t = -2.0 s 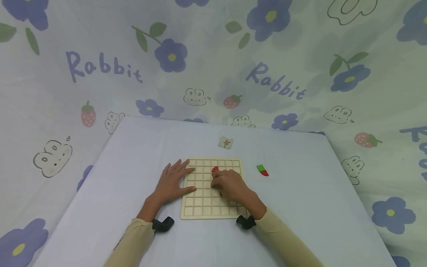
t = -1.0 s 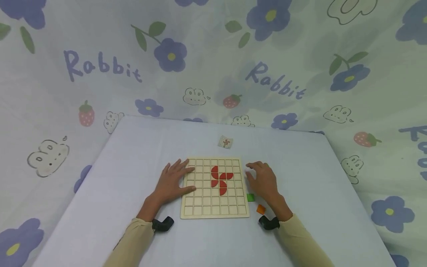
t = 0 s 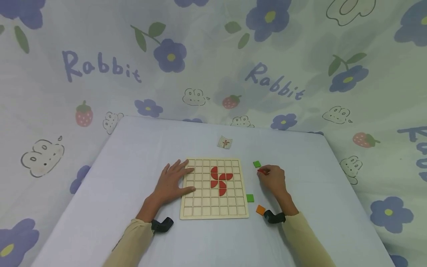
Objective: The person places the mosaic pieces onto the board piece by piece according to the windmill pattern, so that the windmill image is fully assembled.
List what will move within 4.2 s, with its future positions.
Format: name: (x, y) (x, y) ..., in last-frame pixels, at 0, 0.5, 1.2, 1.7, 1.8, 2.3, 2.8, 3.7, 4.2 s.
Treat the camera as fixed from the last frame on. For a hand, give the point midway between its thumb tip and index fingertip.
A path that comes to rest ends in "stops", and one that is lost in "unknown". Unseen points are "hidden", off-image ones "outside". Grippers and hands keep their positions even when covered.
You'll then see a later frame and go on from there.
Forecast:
red quarter-circle mosaic piece: (263, 171) (238, 162) (207, 179) (204, 183) stops
right hand: (257, 172) (235, 164) (203, 181) (197, 187) (197, 187) (198, 187) (201, 186) (231, 180) (246, 200)

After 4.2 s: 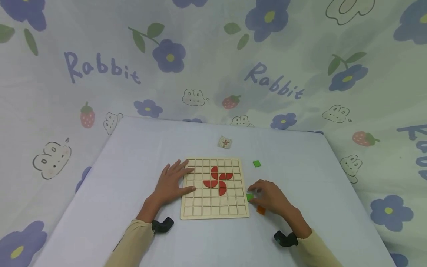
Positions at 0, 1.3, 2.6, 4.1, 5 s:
green square mosaic piece: (250, 197) (215, 193) stops
orange square mosaic piece: (261, 210) hidden hidden (228, 201) (214, 199)
right hand: (246, 200) (210, 198) (228, 200) (222, 206) (209, 207)

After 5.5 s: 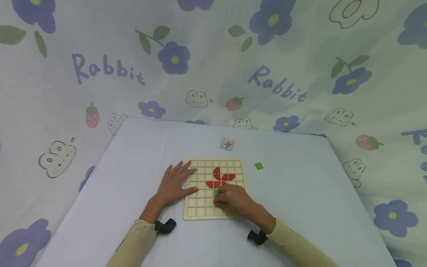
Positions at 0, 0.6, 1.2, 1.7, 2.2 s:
green square mosaic piece: (259, 165) (259, 165) (259, 166) (249, 171) (217, 209)
right hand: (211, 207) (235, 176) (254, 168) (242, 174) (209, 212)

